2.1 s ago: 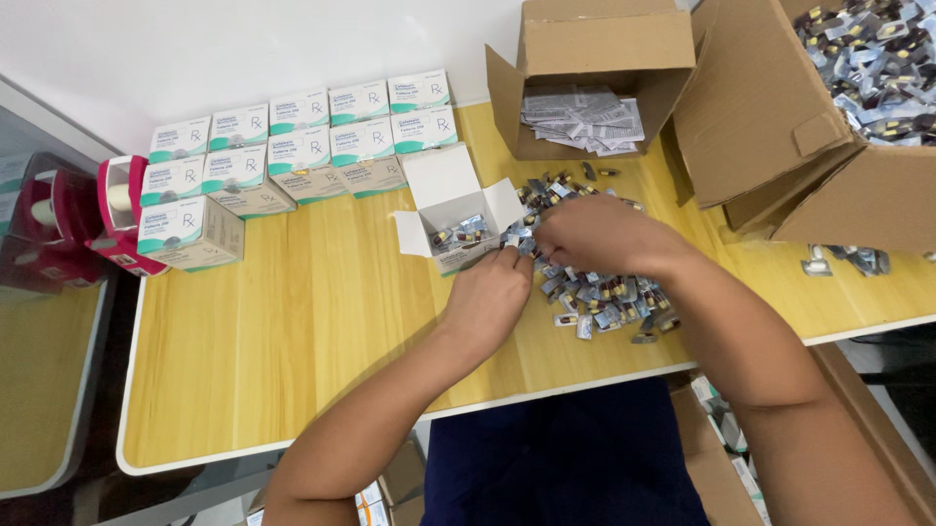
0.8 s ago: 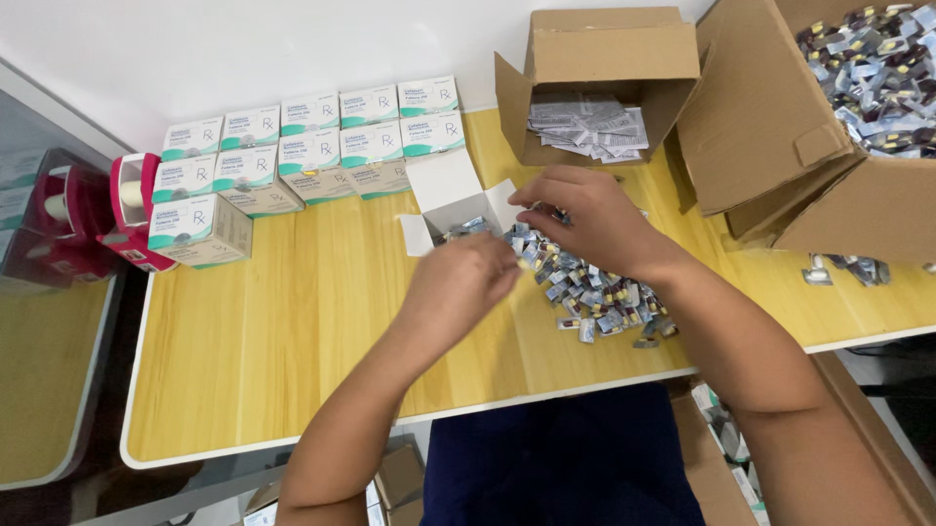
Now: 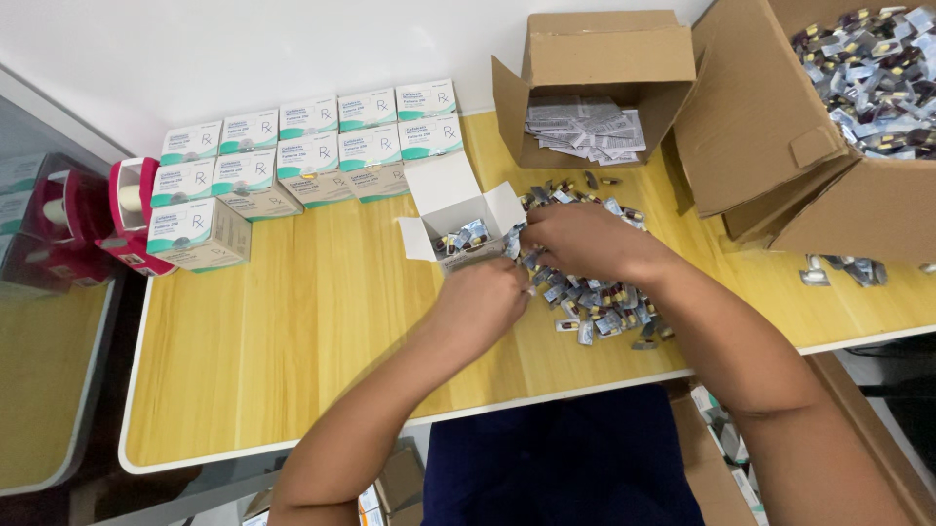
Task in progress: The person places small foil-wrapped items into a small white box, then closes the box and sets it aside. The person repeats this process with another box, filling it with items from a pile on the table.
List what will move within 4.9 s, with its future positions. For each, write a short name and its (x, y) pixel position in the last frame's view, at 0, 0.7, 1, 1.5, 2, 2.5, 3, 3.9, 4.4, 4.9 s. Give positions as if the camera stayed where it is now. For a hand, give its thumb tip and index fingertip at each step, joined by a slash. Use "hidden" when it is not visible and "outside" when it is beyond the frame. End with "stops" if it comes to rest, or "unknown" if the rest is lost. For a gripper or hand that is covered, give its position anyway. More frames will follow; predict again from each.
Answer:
foil-wrapped capsule: hidden hidden hidden hidden (504, 220) (477, 221) hidden hidden hidden hidden
left hand: (518, 293)/(520, 287) (537, 299)/(532, 293) (558, 308)/(544, 291) (544, 302)/(549, 294) (523, 275)/(510, 272) (546, 294)/(547, 282) (509, 249)/(494, 239) (506, 273)/(508, 264) (518, 273)/(517, 266) (513, 278)/(516, 270)
right hand: (543, 262)/(534, 252) (522, 227)/(516, 205) (556, 263)/(543, 261) (551, 270)/(548, 265) (508, 226)/(510, 214) (486, 230)/(485, 217) (549, 269)/(549, 259) (543, 251)/(539, 243) (516, 216)/(513, 191) (549, 260)/(556, 256)

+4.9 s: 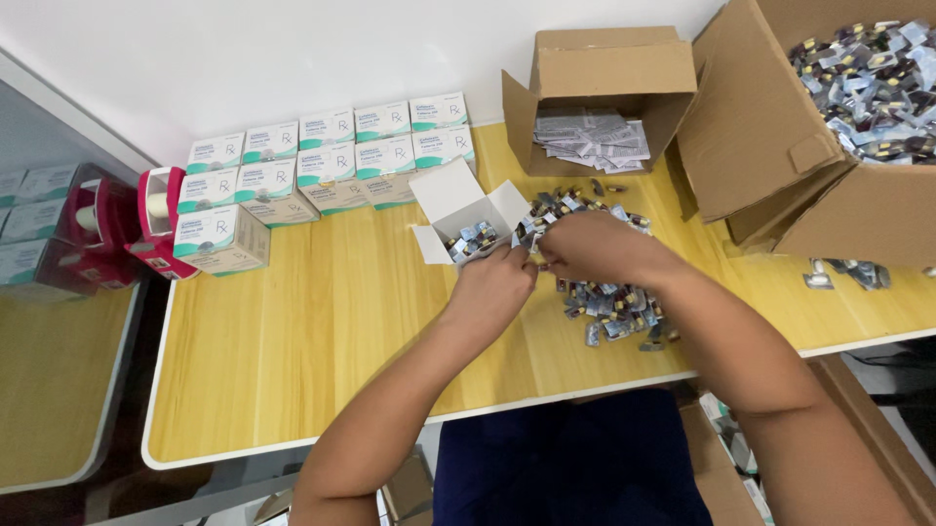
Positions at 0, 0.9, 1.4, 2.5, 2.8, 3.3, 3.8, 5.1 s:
left hand: (518, 281)/(521, 274) (511, 260)/(514, 239) (527, 282)/(528, 272) (519, 274)/(528, 244) (566, 311)/(560, 298) (531, 272)/(532, 268) (535, 306)/(544, 294) (506, 248)/(497, 230)
right hand: (554, 264)/(560, 260) (557, 231)/(548, 212) (558, 228)/(554, 221) (570, 225)/(565, 222) (534, 221)/(527, 196) (576, 284)/(578, 272) (568, 266)/(565, 257) (562, 252)/(559, 248)

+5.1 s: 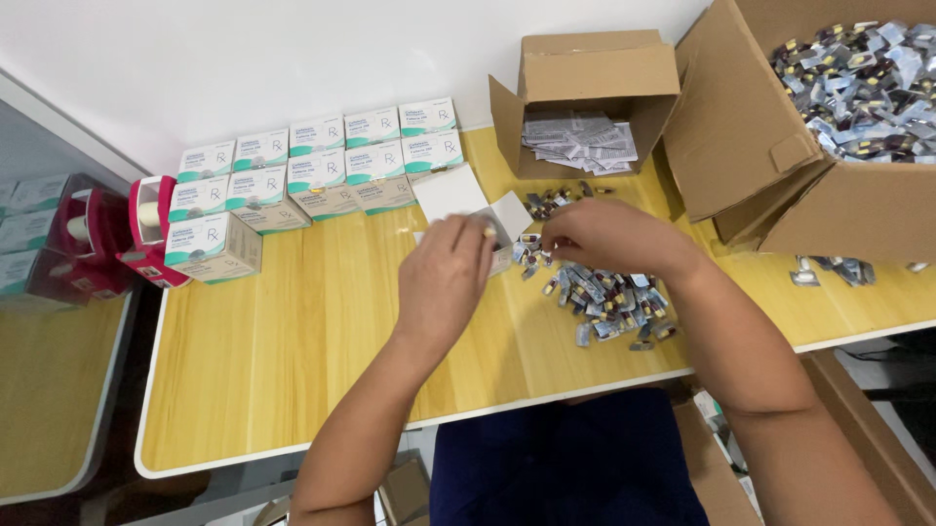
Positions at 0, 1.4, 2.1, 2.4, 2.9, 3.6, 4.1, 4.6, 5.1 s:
foil-wrapped capsule: hidden hidden hidden hidden hidden hidden (567, 333) (491, 325) (507, 328)
left hand: (497, 248)/(488, 231) (524, 290)/(531, 268) (461, 236)/(459, 215) (535, 289)/(546, 261) (543, 292)/(550, 281) (546, 315)/(553, 306) (558, 316)/(562, 305) (484, 268)/(489, 258) (506, 325)/(500, 316)
right hand: (553, 251)/(550, 248) (570, 244)/(567, 242) (559, 226)/(550, 219) (564, 228)/(563, 223) (574, 233)/(567, 230) (556, 255)/(548, 240) (530, 236)/(527, 222) (566, 279)/(556, 271) (524, 236)/(521, 221)

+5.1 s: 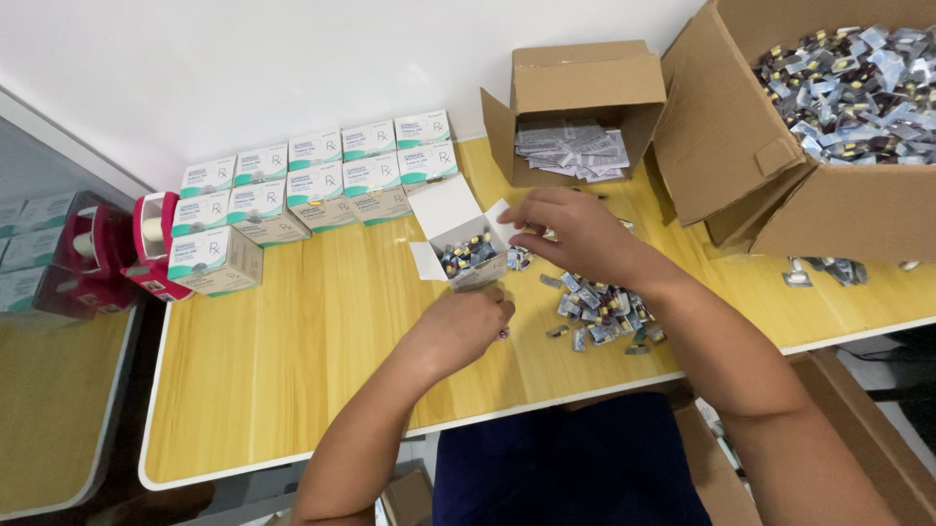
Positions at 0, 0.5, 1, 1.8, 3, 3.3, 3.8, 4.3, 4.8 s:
left hand: (502, 330)/(496, 321) (504, 280)/(509, 272) (538, 303)/(541, 289) (527, 296)/(533, 270) (516, 289)/(513, 263) (522, 296)/(523, 286) (459, 246)/(461, 231) (523, 309)/(530, 294) (466, 251)/(475, 223)
right hand: (517, 242)/(514, 228) (548, 278)/(553, 267) (536, 230)/(533, 222) (524, 225)/(527, 215) (522, 241)/(515, 229) (533, 234)/(532, 223) (538, 203)/(535, 191) (530, 239)/(530, 230) (503, 232)/(498, 218)

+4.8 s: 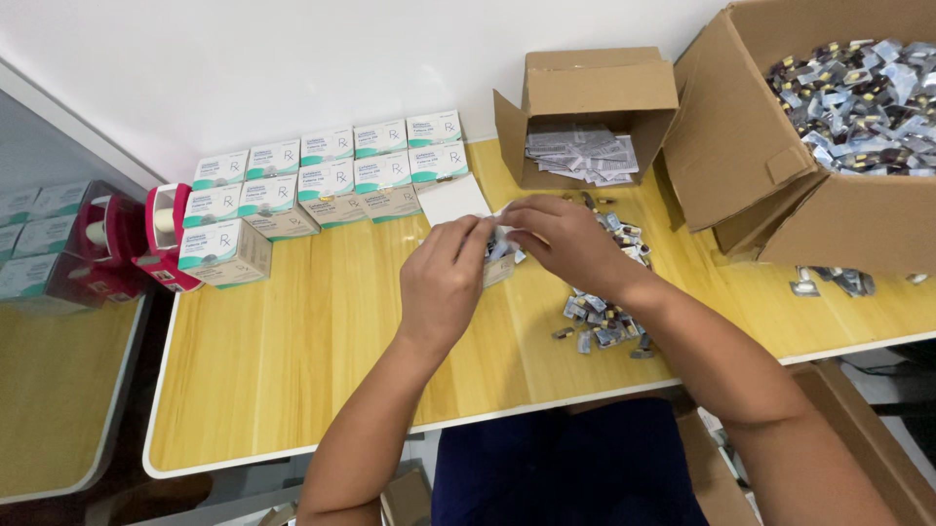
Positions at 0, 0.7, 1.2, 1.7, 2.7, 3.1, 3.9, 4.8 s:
left hand: (476, 249)/(486, 221) (530, 289)/(539, 257) (568, 362)/(552, 319) (520, 280)/(508, 271) (579, 329)/(562, 308) (552, 312)/(563, 302) (563, 319)/(553, 294) (493, 242)/(486, 227)
right hand: (513, 231)/(508, 217) (551, 241)/(548, 238) (558, 210)/(551, 196) (567, 225)/(560, 218) (523, 255)/(511, 232) (573, 243)/(568, 241) (560, 266)/(549, 254) (552, 223)/(552, 215)

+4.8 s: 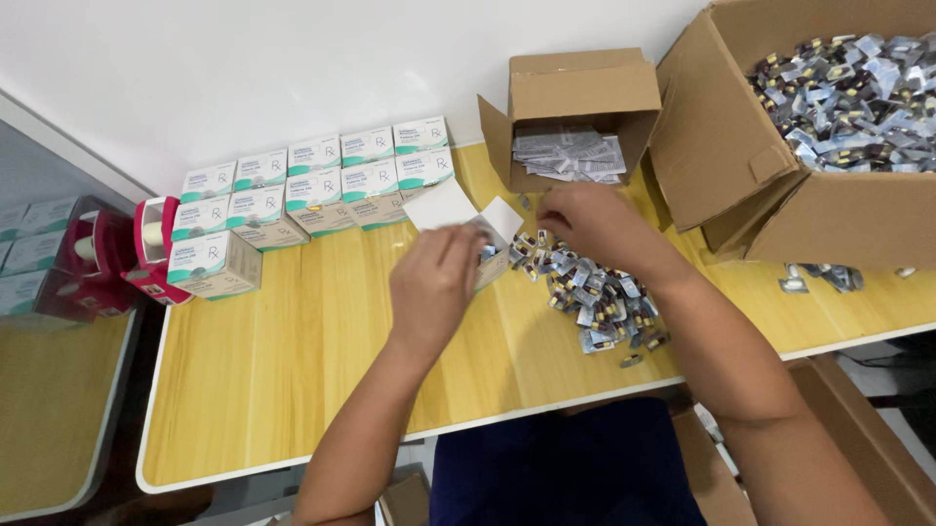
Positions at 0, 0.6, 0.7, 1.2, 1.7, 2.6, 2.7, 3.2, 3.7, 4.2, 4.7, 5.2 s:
left hand: (484, 247)/(476, 232) (523, 297)/(529, 278) (526, 300)/(530, 285) (501, 258)/(494, 244) (529, 311)/(534, 296) (543, 313)/(555, 295) (541, 305)/(549, 294) (493, 269)/(499, 249) (552, 329)/(556, 320) (562, 343)/(553, 336) (487, 259)/(479, 245) (542, 305)/(546, 289)
right hand: (543, 226)/(543, 218) (547, 254)/(542, 246) (546, 243)/(543, 234) (544, 261)/(535, 250) (527, 240)/(528, 230) (558, 249)/(549, 230) (559, 252)/(554, 248) (530, 237)/(529, 230) (507, 229)/(503, 221) (569, 281)/(563, 268) (513, 239)/(513, 227) (556, 207)/(551, 203)

